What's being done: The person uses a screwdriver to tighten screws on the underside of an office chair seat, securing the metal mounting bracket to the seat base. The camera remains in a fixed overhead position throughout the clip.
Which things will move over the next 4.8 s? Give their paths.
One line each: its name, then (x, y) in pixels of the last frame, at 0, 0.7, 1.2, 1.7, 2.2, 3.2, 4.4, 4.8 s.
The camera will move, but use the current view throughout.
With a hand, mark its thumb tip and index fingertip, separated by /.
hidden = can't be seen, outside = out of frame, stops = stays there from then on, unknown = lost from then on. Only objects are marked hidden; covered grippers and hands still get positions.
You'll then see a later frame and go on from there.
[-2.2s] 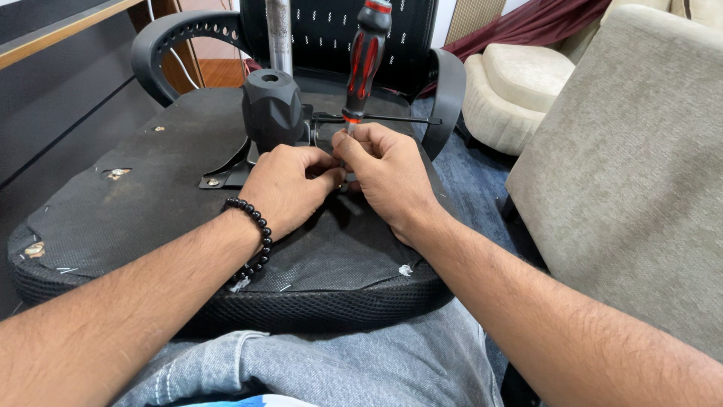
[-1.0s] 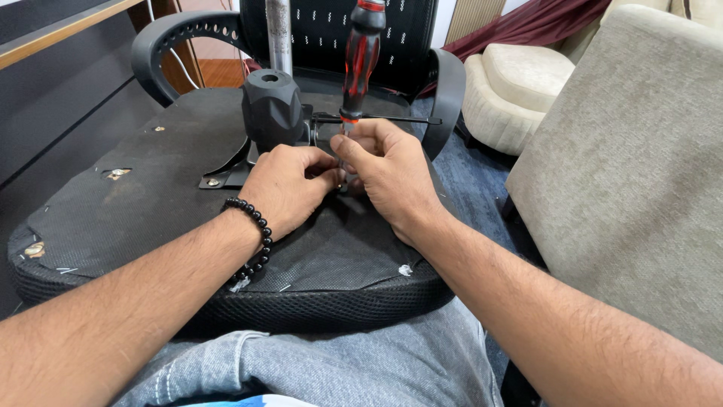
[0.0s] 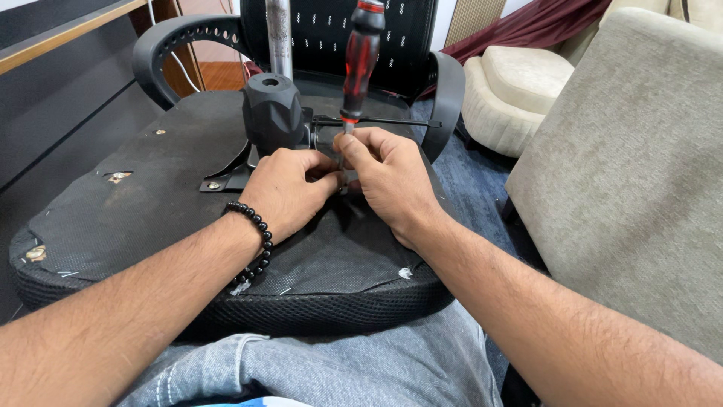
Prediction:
red and black screwdriver: (355, 95) (353, 95) (351, 92) (342, 95) (344, 93) (369, 100) stops

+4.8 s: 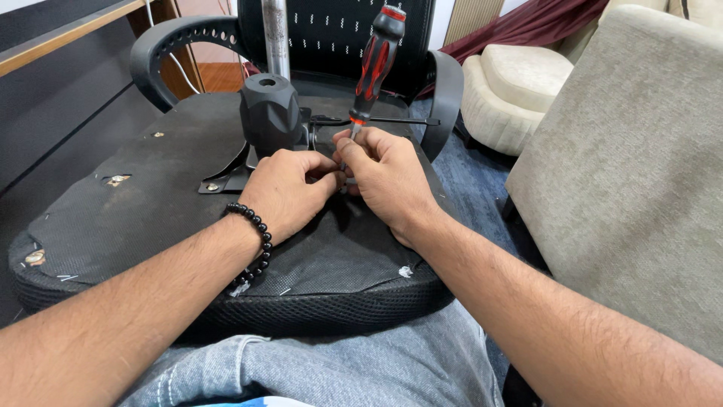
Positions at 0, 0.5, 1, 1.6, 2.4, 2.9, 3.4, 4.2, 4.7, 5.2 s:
red and black screwdriver: (366, 96) (371, 99) (359, 93) (359, 93) (314, 94) (335, 95) (338, 92) (365, 100) (364, 34) (339, 103)
left hand: (339, 179)/(338, 173) (335, 178)/(336, 170) (336, 178)/(334, 173) (340, 175)/(338, 173) (335, 173)/(336, 176) (343, 172)/(335, 171) (337, 173)/(330, 178) (351, 176)/(341, 174) (339, 162)/(341, 167) (344, 162)/(348, 152)
right hand: (343, 143)/(336, 148) (348, 144)/(337, 146) (342, 146)/(330, 143) (336, 149)/(329, 147) (326, 151)/(316, 147) (332, 151)/(327, 145) (335, 134)/(340, 123) (333, 99)/(353, 68) outside/(344, 8) outside/(332, 62)

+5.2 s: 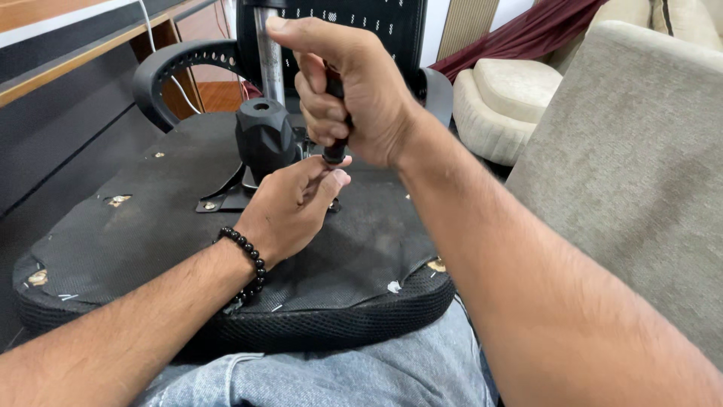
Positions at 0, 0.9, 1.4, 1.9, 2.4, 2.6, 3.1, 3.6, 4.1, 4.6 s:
red and black screwdriver: (336, 124) (337, 126) (338, 127) (342, 132) (293, 94) (278, 87) (299, 80) (321, 71) (328, 66) (305, 65)
left hand: (341, 180)/(346, 170) (338, 175)/(343, 179) (350, 186)/(337, 193) (347, 181)/(341, 182) (332, 181)/(329, 196) (332, 179)/(338, 193) (314, 191)/(311, 212) (338, 171)/(337, 192) (341, 177)/(326, 203) (337, 185)/(332, 201)
right hand: (285, 28)/(327, 87) (333, 25)/(326, 37) outside/(331, 88) (360, 17)/(339, 65) (292, 29)/(278, 71) (281, 30)/(280, 45) (272, 27)/(268, 27) (274, 51)/(312, 40) (279, 40)/(303, 91) (251, 56)/(303, 72)

